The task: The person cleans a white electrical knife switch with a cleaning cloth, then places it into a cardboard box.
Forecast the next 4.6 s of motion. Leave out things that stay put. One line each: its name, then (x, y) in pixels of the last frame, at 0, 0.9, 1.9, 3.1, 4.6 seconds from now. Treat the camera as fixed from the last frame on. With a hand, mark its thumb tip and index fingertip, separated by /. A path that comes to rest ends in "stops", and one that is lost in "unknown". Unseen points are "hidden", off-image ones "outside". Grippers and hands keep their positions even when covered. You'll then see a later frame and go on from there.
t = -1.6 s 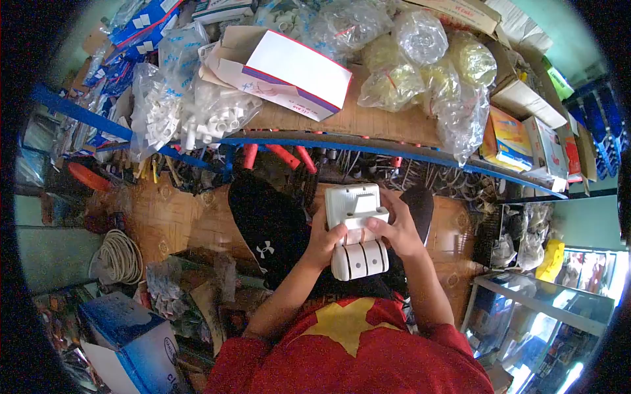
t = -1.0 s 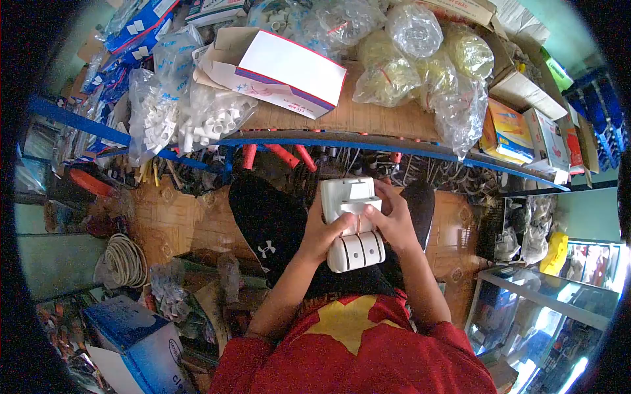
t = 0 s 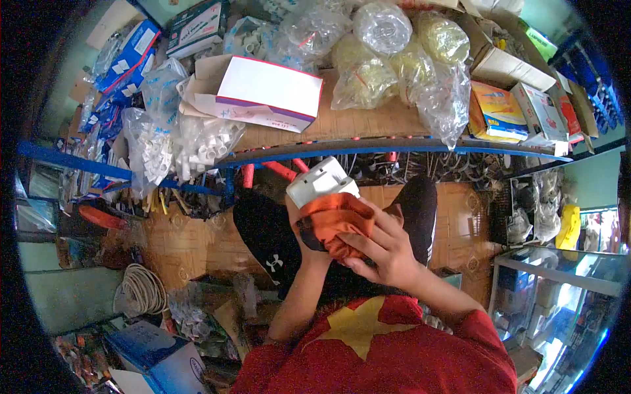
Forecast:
white electrical knife switch: (323, 187) (334, 192) (342, 266) (342, 201) (366, 180)
orange cleaning cloth: (335, 223) (354, 260) (356, 187) (362, 240) (324, 253)
left hand: (295, 194)/(323, 180) (282, 179)/(337, 146) (290, 221)/(338, 192) (302, 212)/(355, 183) (245, 148)/(228, 142)
right hand: (347, 257)/(344, 235) (334, 264)/(351, 219) (363, 217)/(350, 160) (358, 285)/(365, 266) (420, 203)/(367, 183)

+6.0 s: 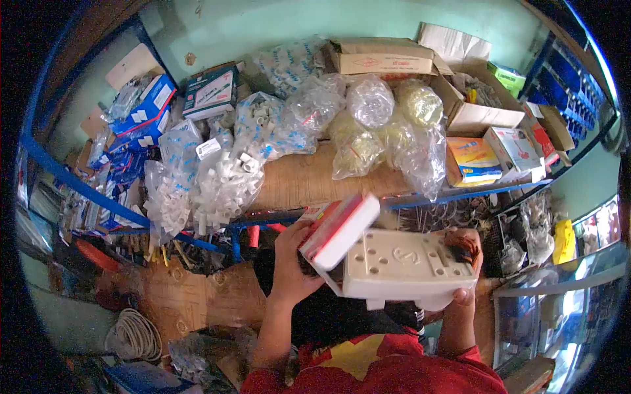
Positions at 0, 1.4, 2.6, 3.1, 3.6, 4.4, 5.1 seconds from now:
white electrical knife switch: (409, 268) (396, 251) (373, 248) (363, 248) (366, 261) hidden hidden
orange cleaning cloth: (463, 249) (421, 225) (414, 273) (406, 270) (408, 278) (399, 279) (402, 275)
white and red cardboard box: (337, 232) (365, 257) (371, 267) (362, 266) (364, 271) (364, 281) (366, 276)
left hand: (331, 265)/(309, 228) (369, 283)/(356, 244) (367, 288)/(344, 235) (361, 280)/(329, 230) (362, 287)/(329, 238) (395, 293)/(400, 241) (352, 279)/(354, 262)
right hand: (458, 290)/(451, 234) (399, 250)/(414, 209) (390, 301)/(402, 244) (381, 295)/(396, 240) (384, 299)/(396, 245) (380, 303)/(385, 256) (383, 300)/(390, 253)

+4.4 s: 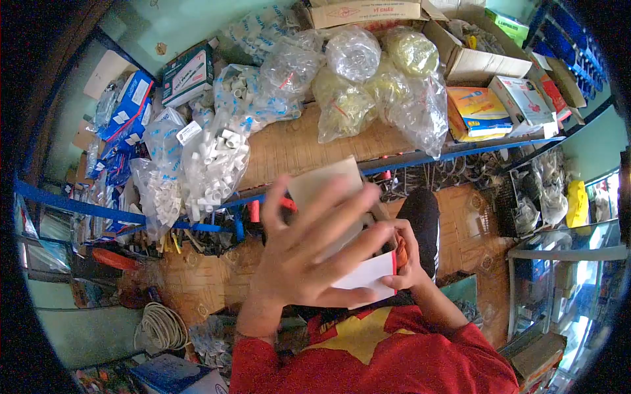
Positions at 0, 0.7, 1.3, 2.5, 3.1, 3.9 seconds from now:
white and red cardboard box: (363, 254) (361, 251) (357, 253) (343, 258) (353, 254) (355, 251)
left hand: (382, 283)/(382, 221) (337, 261)/(338, 241) (333, 256)/(322, 219) (330, 235)/(263, 175) (339, 252)/(339, 234) (346, 233)/(341, 223)

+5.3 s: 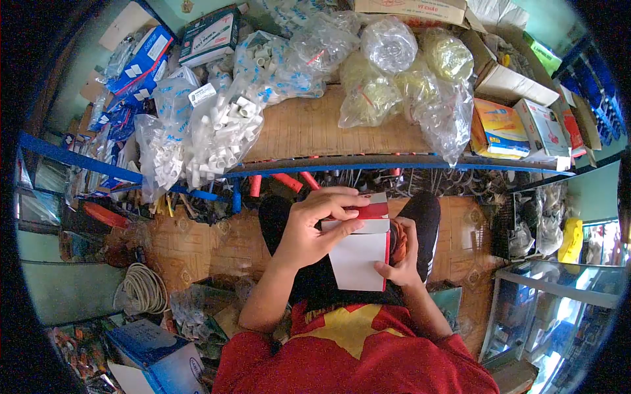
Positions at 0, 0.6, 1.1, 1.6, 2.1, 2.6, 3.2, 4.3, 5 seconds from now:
orange cleaning cloth: (398, 241) (399, 236) (398, 236) (395, 236) (401, 231) (406, 222) (400, 236) (484, 227) (521, 238)
white and red cardboard box: (358, 242) (359, 238) (360, 240) (361, 243) (362, 238) (365, 220) (341, 213) (459, 206) (515, 143)
left hand: (361, 224)/(348, 219) (347, 210)/(344, 201) (337, 221)/(349, 212) (366, 235)/(362, 217) (358, 220)/(344, 214) (355, 251)/(342, 209) (324, 250)/(333, 213) (442, 214)/(441, 160) (507, 134)/(493, 102)
right hand: (372, 263)/(393, 222) (373, 256)/(395, 217) (375, 258)/(394, 218) (372, 255)/(391, 220) (377, 250)/(395, 212) (392, 237)/(400, 198) (389, 267)/(398, 216) (465, 241)/(478, 221) (518, 230)/(529, 224)

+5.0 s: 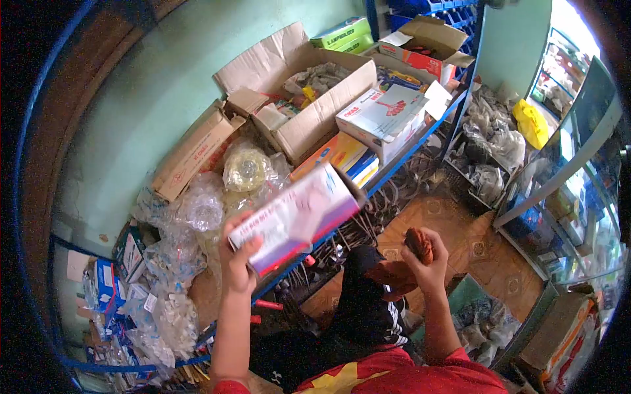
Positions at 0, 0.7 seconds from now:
white and red cardboard box: (294, 219) (327, 150)
left hand: (259, 240)/(248, 214) (316, 178)/(294, 152)

